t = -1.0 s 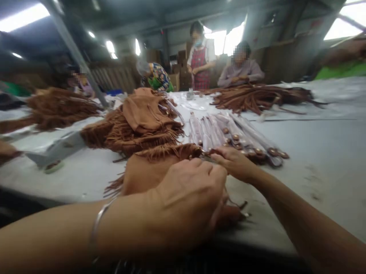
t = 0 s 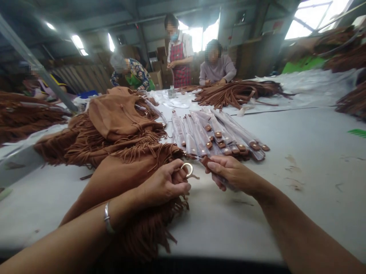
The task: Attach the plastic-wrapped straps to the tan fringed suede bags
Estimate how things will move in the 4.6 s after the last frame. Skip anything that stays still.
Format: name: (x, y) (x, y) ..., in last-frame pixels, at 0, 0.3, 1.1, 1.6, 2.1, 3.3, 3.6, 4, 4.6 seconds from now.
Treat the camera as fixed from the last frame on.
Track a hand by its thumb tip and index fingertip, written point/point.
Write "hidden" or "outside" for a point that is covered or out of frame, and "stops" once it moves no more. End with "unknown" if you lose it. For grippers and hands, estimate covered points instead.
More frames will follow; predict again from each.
tan fringed suede bag: (121, 186) (121, 181) (123, 181) (123, 180) (124, 180) (142, 190) (127, 178) stops
plastic-wrapped strap: (216, 174) (213, 171) (207, 169) (209, 173) (211, 172) (228, 180) (221, 177) (213, 167) (213, 167)
left hand: (193, 187)/(190, 178) (191, 192)/(190, 188) (194, 194)/(193, 184) (194, 196)/(197, 186) (198, 196)/(195, 186) (197, 191)/(192, 184) (196, 188)/(197, 177) (198, 192)/(195, 185) (197, 191)/(198, 182)
right hand: (206, 163)/(209, 172) (202, 160)/(205, 171) (193, 172)/(200, 180) (194, 172)/(202, 182) (196, 176)/(202, 182) (285, 267)/(254, 250) (223, 204)/(227, 212) (213, 190)/(223, 199) (208, 192)/(218, 201)

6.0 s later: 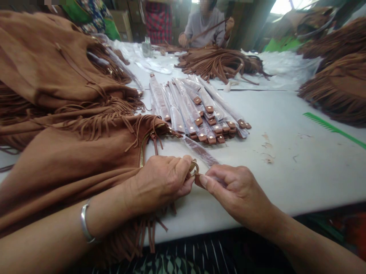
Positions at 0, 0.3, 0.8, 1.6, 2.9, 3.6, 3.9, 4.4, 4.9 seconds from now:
tan fringed suede bag: (80, 169) (78, 170) (83, 168) (77, 169) (85, 166) (84, 165) (80, 166) (75, 169) (70, 173)
plastic-wrapped strap: (206, 156) (203, 156) (205, 157) (202, 156) (203, 159) (208, 155) (202, 159) (204, 159) (196, 159)
left hand: (191, 176)/(187, 171) (190, 177)/(187, 174) (188, 180)/(188, 173) (189, 178)/(189, 171) (189, 182)/(186, 177) (192, 186)/(183, 182) (190, 195)/(184, 189) (189, 194)/(183, 192) (188, 183)/(182, 183)
right hand: (203, 175)/(214, 192) (202, 176)/(212, 191) (205, 175)/(213, 191) (203, 175)/(211, 191) (198, 184)/(206, 191) (202, 182)/(216, 195) (199, 188)/(213, 198) (198, 192)/(208, 205) (195, 178)/(203, 193)

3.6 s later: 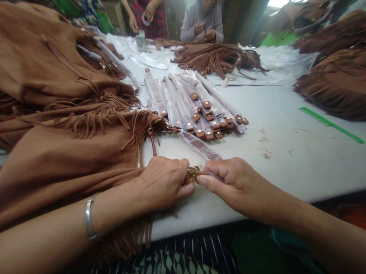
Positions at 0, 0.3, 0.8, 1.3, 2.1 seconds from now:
tan fringed suede bag: (77, 164) (74, 164) (68, 168) (63, 172) (64, 173)
plastic-wrapped strap: (206, 151) (200, 155) (202, 154) (193, 155) (190, 147)
left hand: (190, 182)/(181, 178) (188, 191)/(182, 185) (187, 189)/(181, 188) (186, 179)/(180, 179) (186, 197)/(183, 186)
right hand: (200, 177)/(214, 190) (197, 184)/(211, 193) (196, 187)/(206, 200) (192, 173)/(201, 188) (184, 180)/(199, 183)

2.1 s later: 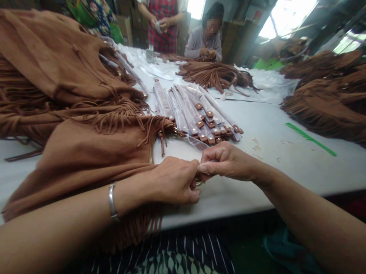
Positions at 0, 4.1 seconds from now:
tan fringed suede bag: (94, 161) (53, 67)
left hand: (194, 189)/(191, 180) outside

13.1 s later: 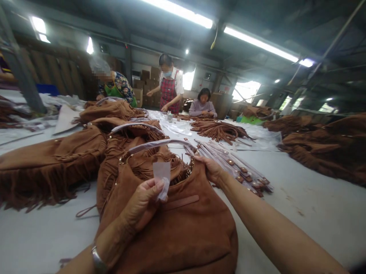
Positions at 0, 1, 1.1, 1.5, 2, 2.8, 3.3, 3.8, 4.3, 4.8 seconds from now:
tan fringed suede bag: (174, 225) (187, 263) (183, 262) (186, 271) (171, 253) (167, 258) (168, 259) (168, 262) (169, 256) (183, 260)
plastic-wrapped strap: (160, 143) (152, 154) (150, 155) (173, 162) (176, 163) (176, 160) (177, 159) (175, 162) (174, 159) (175, 157)
small translucent plastic sleeve: (162, 178) (175, 159) (172, 169) (158, 170) (155, 171) (162, 173) (162, 171) (160, 171) (169, 175) (177, 179)
left hand: (166, 183)/(166, 185) (182, 169)/(180, 170) (179, 175)/(177, 176) (166, 176)/(167, 175) (160, 173)/(159, 170) (165, 176)/(168, 176) (165, 179)/(169, 178) (165, 177)/(168, 176) (173, 180)/(179, 182) (185, 186)/(186, 186)
right hand: (194, 159)/(191, 162) (203, 180)/(196, 172) (205, 172)/(204, 157) (179, 189)/(178, 198) (187, 200)/(184, 207) (186, 201)/(184, 208) (188, 199)/(187, 206) (192, 198)/(186, 205) (188, 196)/(185, 205) (199, 197)/(192, 185)

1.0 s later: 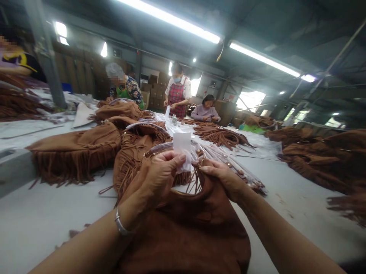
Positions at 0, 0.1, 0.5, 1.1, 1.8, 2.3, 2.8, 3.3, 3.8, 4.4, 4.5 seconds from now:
tan fringed suede bag: (186, 228) (183, 229) (187, 225) (174, 220) (171, 225) (172, 226) (172, 226) (172, 225) (182, 232) (191, 231) (192, 232)
plastic-wrapped strap: (163, 147) (160, 148) (180, 152) (181, 156) (181, 155) (182, 154) (180, 155) (179, 153) (180, 153) (187, 152) (188, 153)
small translucent plastic sleeve: (182, 149) (180, 157) (168, 158) (163, 162) (169, 164) (168, 163) (167, 163) (174, 166) (181, 170) (183, 165) (185, 166)
left hand: (187, 156)/(186, 158) (185, 161)/(183, 163) (174, 162)/(175, 163) (166, 164)/(166, 161) (171, 167)/(173, 166) (171, 170)/(174, 169) (171, 168)/(173, 167) (178, 170)/(182, 173) (187, 176)/(187, 177) (189, 171)/(187, 171) (191, 172)/(190, 173)
right hand: (202, 169)/(196, 164) (204, 164)/(204, 153) (184, 171)/(182, 181) (189, 185)/(186, 191) (187, 187)/(185, 193) (189, 185)/(188, 192) (193, 184)/(187, 190) (189, 183)/(186, 191) (197, 187)/(192, 177) (200, 187)/(193, 180) (200, 185)/(194, 180)

